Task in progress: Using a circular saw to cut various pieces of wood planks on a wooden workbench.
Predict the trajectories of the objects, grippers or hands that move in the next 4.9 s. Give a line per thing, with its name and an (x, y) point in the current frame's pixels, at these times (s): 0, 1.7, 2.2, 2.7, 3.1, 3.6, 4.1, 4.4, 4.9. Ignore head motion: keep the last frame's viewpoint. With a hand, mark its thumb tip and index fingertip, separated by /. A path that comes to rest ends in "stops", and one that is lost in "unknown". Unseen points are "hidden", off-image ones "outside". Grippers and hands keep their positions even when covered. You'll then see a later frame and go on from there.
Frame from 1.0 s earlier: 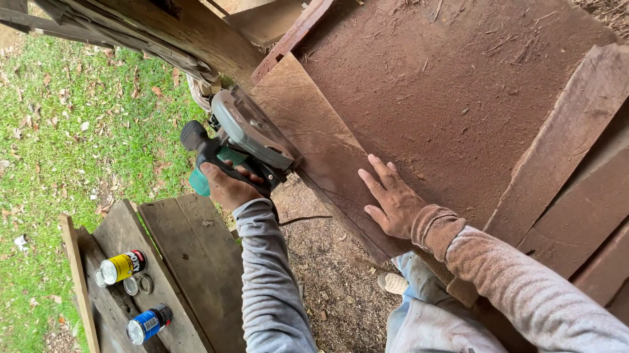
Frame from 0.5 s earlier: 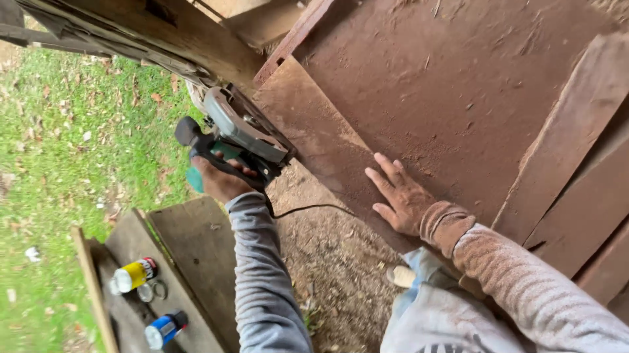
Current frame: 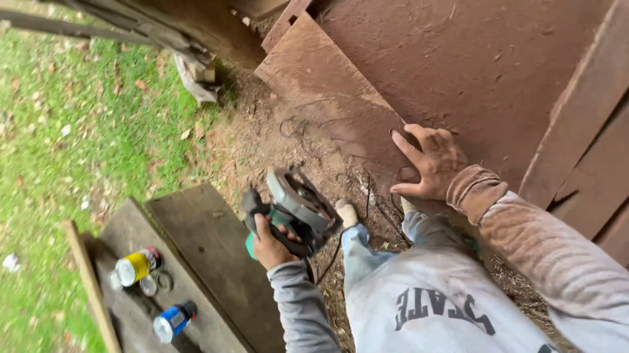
green and grey circular saw: (293, 211) hidden hidden (411, 89) (439, 98) (450, 102) (463, 116) (477, 121) (474, 121)
wide brown tapered plank: (339, 103) outside outside outside stops
right hand: (392, 196)/(394, 136) outside outside outside outside outside outside outside outside

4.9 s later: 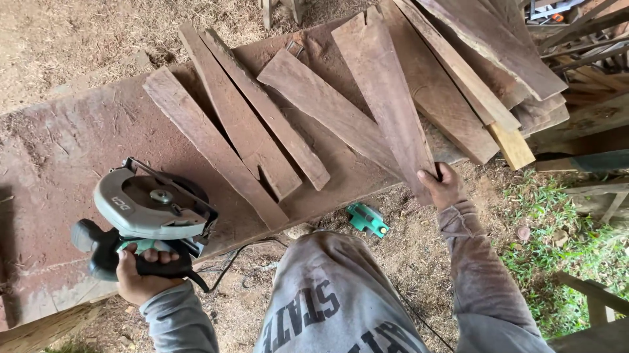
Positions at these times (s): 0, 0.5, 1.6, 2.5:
dark purplish tapered plank with chipped end: (388, 98) (393, 90) (402, 99) (402, 99)
long brown plank with rough edge: (329, 111) (329, 111) (348, 125) (320, 134)
left hand: (122, 255)/(135, 247) (123, 257)/(134, 249) (123, 256)/(135, 248) (144, 253)/(149, 253)
right hand: (420, 174)/(423, 172) (436, 164)/(449, 158) (400, 178)/(369, 183) (357, 203)/(355, 199)

